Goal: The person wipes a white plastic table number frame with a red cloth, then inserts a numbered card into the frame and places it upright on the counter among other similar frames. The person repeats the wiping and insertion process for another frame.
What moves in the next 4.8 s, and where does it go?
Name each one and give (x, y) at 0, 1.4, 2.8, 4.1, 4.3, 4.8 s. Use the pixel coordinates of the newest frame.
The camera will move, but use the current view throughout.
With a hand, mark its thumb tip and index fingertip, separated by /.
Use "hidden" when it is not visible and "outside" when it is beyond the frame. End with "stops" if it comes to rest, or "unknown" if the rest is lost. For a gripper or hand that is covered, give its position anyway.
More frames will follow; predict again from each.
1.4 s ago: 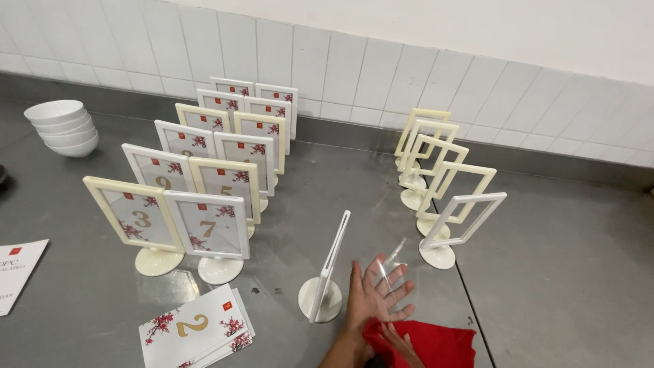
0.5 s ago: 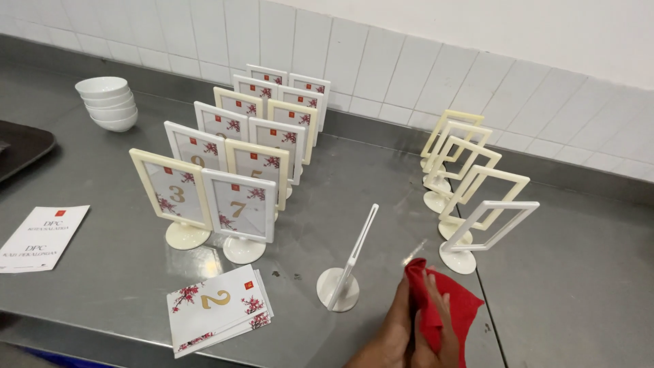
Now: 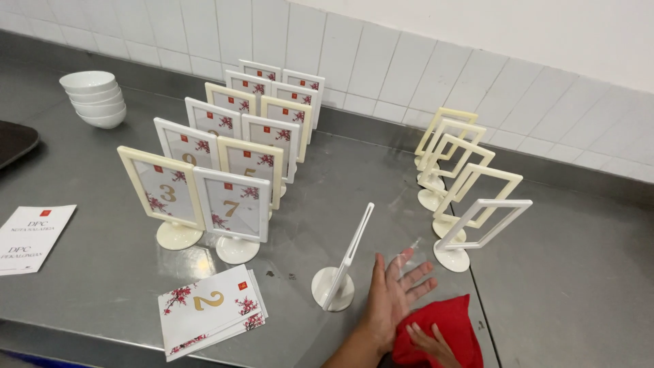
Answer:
clear plastic sheet: (407, 281) (453, 305) (387, 217) (364, 223) (364, 224) (366, 229)
left hand: (375, 254)/(412, 249) (347, 295)/(340, 262) (322, 278)/(333, 256) (331, 278)/(333, 256) (348, 257)/(338, 230) (338, 266)/(335, 260)
right hand: (410, 366)/(406, 332) (475, 326)/(484, 318) (395, 218)/(404, 207) (389, 226)/(378, 226) (384, 227)/(373, 228) (396, 228)/(396, 205)

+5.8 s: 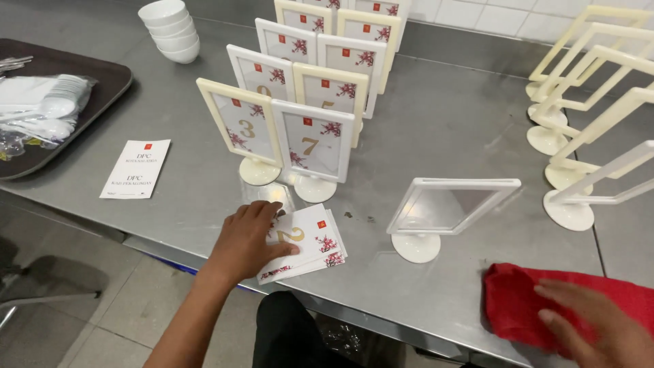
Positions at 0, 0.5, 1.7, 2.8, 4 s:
red cloth: (552, 307) (568, 309) outside (624, 322) (572, 345)
number 2 card: (291, 237) (289, 238) (545, 273) (506, 317) (508, 266)
left hand: (294, 253)/(280, 212) (292, 231)/(262, 236) (485, 243)/(551, 266) (506, 264)/(549, 268) (473, 238)/(529, 250)
right hand: (542, 313)/(539, 286) (540, 339)/(520, 292) (525, 331)/(534, 290) (510, 272)/(526, 228) (473, 311)/(495, 274)

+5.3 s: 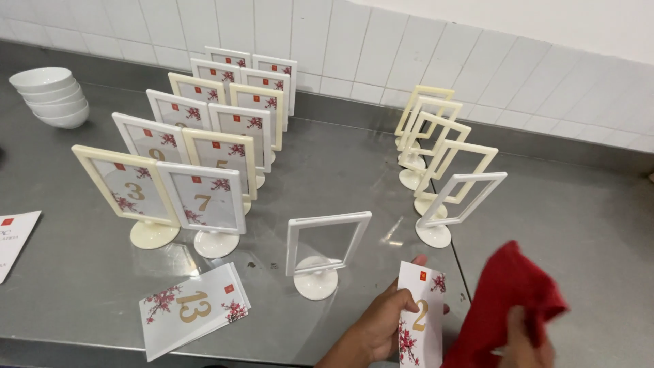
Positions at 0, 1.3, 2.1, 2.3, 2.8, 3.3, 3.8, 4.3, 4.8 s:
red cloth: (503, 302) (454, 313) (441, 340) (446, 333) (424, 314) (391, 310) stops
number 2 card: (421, 314) (403, 286) (405, 278) (413, 274) (399, 310) (456, 280) (404, 174) (377, 193) (352, 208)
left hand: (413, 309)/(423, 258) (382, 254)/(419, 256) (377, 245)/(410, 239) (398, 256)/(438, 269) (384, 307)/(406, 295) (337, 309)/(337, 256) (309, 239)/(299, 198) (304, 236)/(301, 200) (314, 239)/(319, 230)
right hand: (517, 301)/(523, 323) (393, 301)/(399, 263) (405, 345)/(412, 343) (417, 311)/(414, 290) (424, 290)/(457, 246) (431, 297)/(430, 286) (388, 194)/(395, 189) (373, 205)/(376, 195) (362, 218)/(366, 177)

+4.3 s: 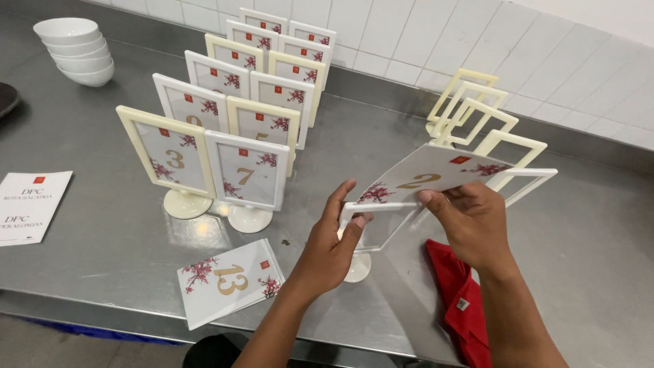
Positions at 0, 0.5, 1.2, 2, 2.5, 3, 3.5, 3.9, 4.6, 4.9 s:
red cloth: (458, 302) (458, 302) (458, 302) (469, 294) (508, 289) (580, 300) (453, 290) (445, 290) (454, 291) (432, 279)
number 2 card: (424, 179) (399, 193) (371, 230) stops
clear plastic sheet: (198, 232) (198, 232) (198, 232) (204, 237) (235, 282) (438, 314) (457, 301) (436, 306) (441, 300) (455, 286)
left hand: (358, 218)/(351, 180) (364, 222)/(366, 213) (264, 263)/(250, 227) (220, 267)/(206, 240) (229, 296)/(232, 280) (437, 280)/(444, 271) (445, 262)/(471, 265) (427, 271)/(461, 279) (427, 264)/(467, 268) (425, 263)/(456, 258)
right hand: (427, 191)/(428, 181) (417, 204)/(424, 162) (458, 231)/(458, 202) (461, 304)/(471, 310) (514, 293)/(504, 292) (528, 314)/(546, 287) (433, 324)/(444, 289) (423, 319)/(439, 286) (442, 296)/(458, 272) (407, 303)/(417, 271)

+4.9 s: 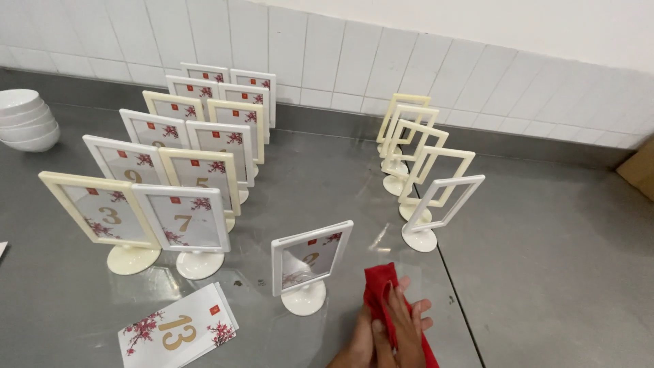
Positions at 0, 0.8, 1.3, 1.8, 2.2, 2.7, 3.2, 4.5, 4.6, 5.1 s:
red cloth: (388, 305) (393, 303) (387, 315) (388, 322) (408, 296) (423, 293) (487, 301) (403, 325) (402, 322) (412, 320)
clear plastic sheet: (402, 309) (415, 306) (417, 323) (411, 314) (393, 320) (401, 317) (409, 325) (396, 298) (396, 292) (398, 289)
left hand: (375, 289)/(408, 279) (387, 288)/(423, 284) (378, 301)/(423, 295) (378, 295)/(411, 286) (380, 289)/(417, 284) (406, 295)/(401, 288) (411, 320)/(414, 285) (373, 268)/(401, 257) (377, 266)/(401, 254) (377, 262)/(405, 246)
right hand: (372, 333)/(380, 297) (384, 329)/(395, 294) (377, 335)/(386, 297) (375, 340)/(381, 302) (402, 306)/(407, 278) (422, 311)/(414, 311) (482, 308)/(480, 313) (405, 362)/(406, 309) (409, 354)/(406, 314) (422, 343)/(404, 330)

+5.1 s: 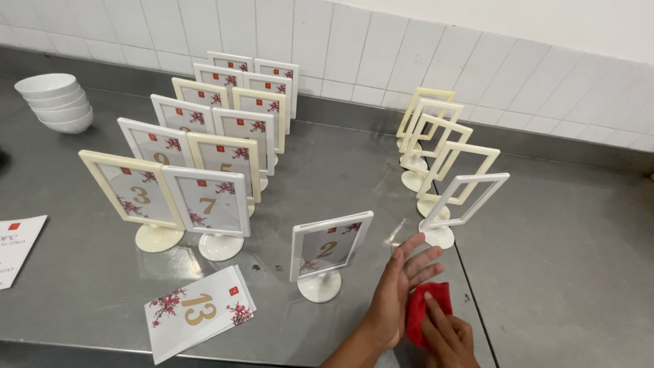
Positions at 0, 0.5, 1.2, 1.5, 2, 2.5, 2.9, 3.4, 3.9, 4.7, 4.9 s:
red cloth: (427, 310) (416, 315) (413, 317) (423, 294) (428, 273) (423, 285) (413, 315) (445, 303) (403, 305) stops
clear plastic sheet: (417, 276) (409, 272) (408, 273) (420, 294) (418, 304) (412, 311) (398, 294) (387, 299) (403, 271) (358, 191) (358, 190)
left hand: (396, 249)/(424, 236) (378, 243)/(416, 232) (377, 245)/(418, 234) (399, 265)/(432, 257) (413, 274)/(443, 274) (403, 277)/(431, 284) (397, 269)/(404, 252) (378, 313)/(408, 279) (323, 292)/(311, 250) (300, 240)/(317, 237) (300, 239)/(317, 238)
right hand: (435, 333)/(418, 319) (414, 329)/(408, 320) (408, 338)/(404, 316) (433, 319)/(416, 298) (441, 301)/(421, 275) (425, 312)/(414, 286) (415, 337)/(406, 320) (429, 321)/(422, 282) (423, 270)/(420, 268) (376, 192)/(373, 188) (378, 191)/(376, 186)

